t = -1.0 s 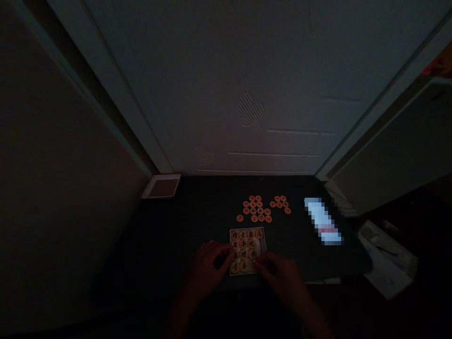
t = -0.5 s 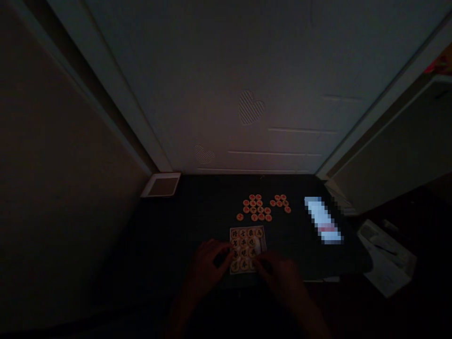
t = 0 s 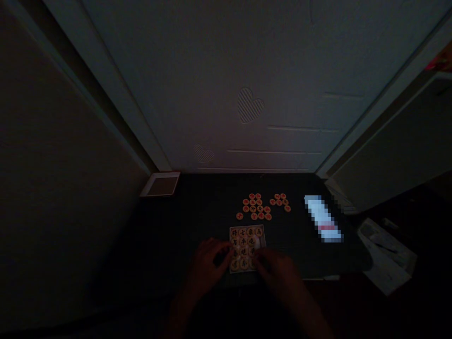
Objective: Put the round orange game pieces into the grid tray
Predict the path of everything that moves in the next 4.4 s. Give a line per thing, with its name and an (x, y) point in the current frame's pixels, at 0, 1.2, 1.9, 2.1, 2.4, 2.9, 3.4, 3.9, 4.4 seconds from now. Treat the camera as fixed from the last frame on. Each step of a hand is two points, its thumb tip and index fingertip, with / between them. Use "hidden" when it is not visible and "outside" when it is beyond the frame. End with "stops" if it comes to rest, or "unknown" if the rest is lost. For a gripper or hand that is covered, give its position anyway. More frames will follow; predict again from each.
left hand: (230, 253)/(232, 249) (229, 246)/(232, 239) (259, 207)/(262, 207) (262, 208)/(262, 210) (261, 209)/(261, 212) (262, 209)/(261, 210) (264, 209)/(260, 209) (262, 209)/(259, 208) (267, 206)/(269, 205)
right hand: (258, 260)/(253, 259) (269, 245)/(265, 241) (285, 234)/(280, 232) stops

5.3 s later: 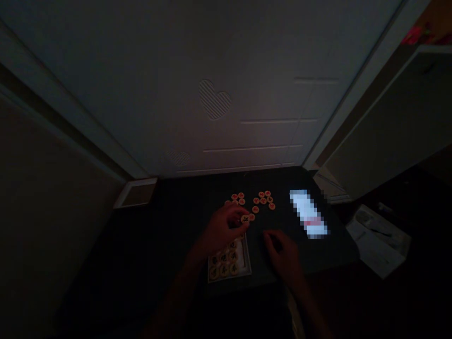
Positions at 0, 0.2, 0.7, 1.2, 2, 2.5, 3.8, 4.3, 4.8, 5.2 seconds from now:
round orange game piece: (244, 218) (241, 227) (236, 232) (236, 234) (243, 243) stops
left hand: (248, 224)/(249, 216) (246, 232)/(247, 224) (237, 232)/(239, 229) (235, 236)/(238, 230) (240, 245)/(243, 238) (243, 248)/(246, 235) (245, 249)/(248, 236) (246, 249)/(247, 239) (241, 242)/(246, 237) (245, 245)/(246, 237)
right hand: (267, 236)/(263, 235) (267, 236)/(263, 234) (268, 236)/(265, 234) (261, 239)/(258, 237) (244, 250)/(242, 239) (246, 247)/(246, 239) (250, 243)/(248, 239) (248, 246)/(248, 243) stops

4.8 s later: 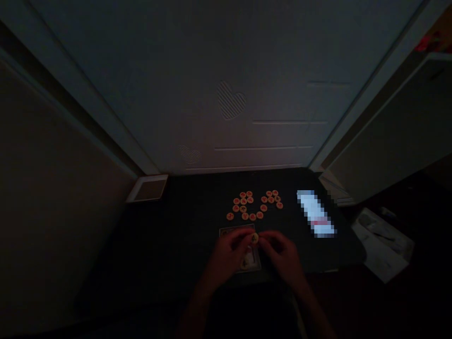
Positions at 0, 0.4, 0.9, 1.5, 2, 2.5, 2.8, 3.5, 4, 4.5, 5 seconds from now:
left hand: (252, 236)/(256, 232) (256, 240)/(256, 232) (255, 239)/(259, 237) (217, 241)/(220, 239) (221, 245)/(224, 240) (221, 245)/(224, 241) (220, 245)/(224, 241) (220, 246)/(225, 242) (221, 245)/(225, 241) (221, 245)/(225, 241) (228, 227)/(231, 223)
right hand: (260, 241)/(258, 238) (260, 241)/(258, 239) (258, 243)/(257, 238) (261, 240)/(261, 236) (252, 241)/(253, 242) (251, 245)/(248, 244) (250, 244)/(246, 244) (254, 249)/(249, 241) (255, 247)/(248, 240) (255, 245)/(251, 239) (267, 242)/(262, 237)

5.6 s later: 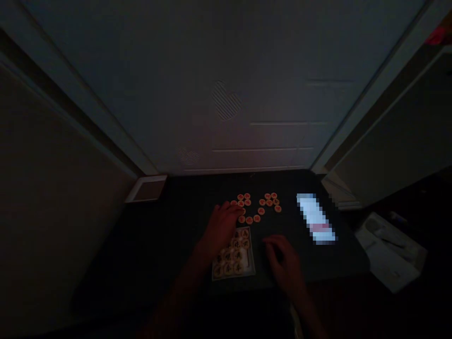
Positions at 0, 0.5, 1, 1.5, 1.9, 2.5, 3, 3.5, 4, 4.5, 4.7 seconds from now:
round orange game piece: hidden hidden hidden (250, 213) (243, 232) (252, 242) (250, 241) (251, 241) (253, 243) stops
left hand: (234, 219)/(247, 213) (250, 209)/(249, 207) (250, 211)/(247, 209) (251, 216)/(251, 210) (245, 236)/(245, 229) (250, 238)/(253, 238) (249, 242)/(252, 237) (251, 245)/(252, 238) (250, 247)/(256, 240) (251, 249)/(256, 238) (240, 247)/(243, 238)
right hand: (269, 246)/(263, 242) (269, 246)/(263, 242) (269, 245)/(263, 242) (269, 244)/(263, 241) (269, 242)/(264, 240) (250, 249)/(253, 238) (251, 249)/(248, 233) (252, 249)/(250, 235) (253, 249)/(251, 238) stops

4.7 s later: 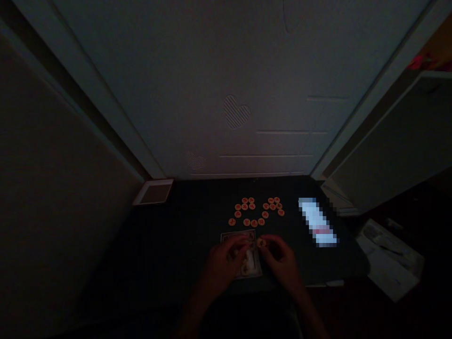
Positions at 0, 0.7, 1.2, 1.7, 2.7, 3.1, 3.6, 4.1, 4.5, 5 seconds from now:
left hand: (247, 248)/(250, 239) (222, 249)/(223, 244) stops
right hand: (261, 247)/(260, 239) (265, 241)/(265, 238) (262, 244)/(263, 236) (262, 242)/(261, 240) (263, 241)/(263, 239) (265, 240)/(264, 236) (266, 238)/(264, 236) (263, 242)/(265, 234) stops

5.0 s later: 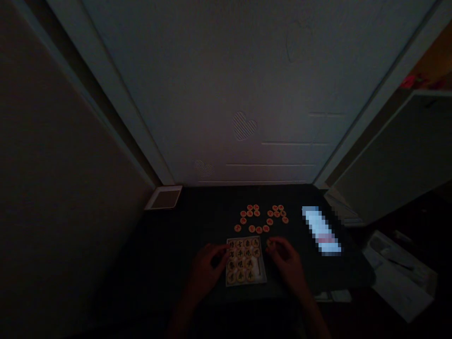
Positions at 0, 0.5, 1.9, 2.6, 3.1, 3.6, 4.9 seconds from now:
round orange game piece: (270, 243) (269, 244) (258, 251) (260, 254) (253, 247) (257, 259) (258, 260)
left hand: (227, 254)/(230, 249) (228, 254)/(230, 250) (258, 255)/(257, 253) (260, 254)/(262, 249) (252, 252)/(253, 248) (259, 262)/(262, 263) (258, 263)/(261, 263)
right hand: (269, 248)/(269, 242) (270, 247)/(267, 241) (261, 261)/(257, 253) (263, 262)/(261, 252) (271, 255)/(267, 250) (270, 254)/(264, 252) (270, 255)/(264, 252)

